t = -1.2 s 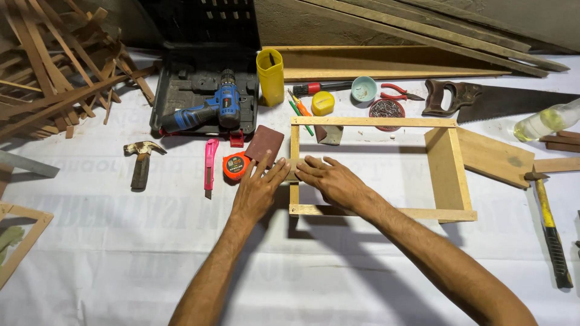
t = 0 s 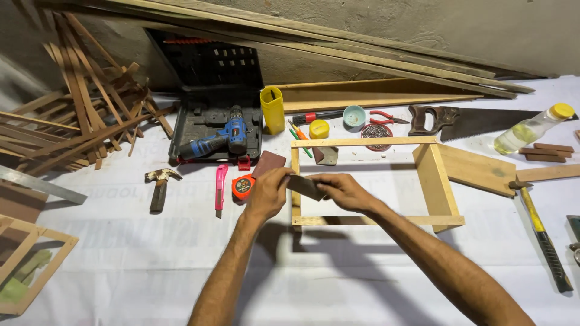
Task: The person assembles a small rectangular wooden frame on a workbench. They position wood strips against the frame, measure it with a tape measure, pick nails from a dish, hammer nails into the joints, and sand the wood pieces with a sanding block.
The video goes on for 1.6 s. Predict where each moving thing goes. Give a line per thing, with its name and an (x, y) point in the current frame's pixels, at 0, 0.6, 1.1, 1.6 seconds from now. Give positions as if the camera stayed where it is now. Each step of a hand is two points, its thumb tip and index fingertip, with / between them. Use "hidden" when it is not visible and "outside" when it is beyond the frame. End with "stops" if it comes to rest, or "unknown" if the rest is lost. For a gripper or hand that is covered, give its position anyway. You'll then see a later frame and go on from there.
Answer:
sanding block wrapped in sandpaper: (304, 187) (320, 166) (332, 177) (322, 185)
left hand: (287, 180)/(292, 171) (333, 176)/(322, 166) (321, 181)/(320, 175) (312, 182)/(307, 180)
right hand: (318, 188)/(306, 180) (343, 197)/(333, 172) (347, 188)/(339, 169) (343, 196)/(336, 171)

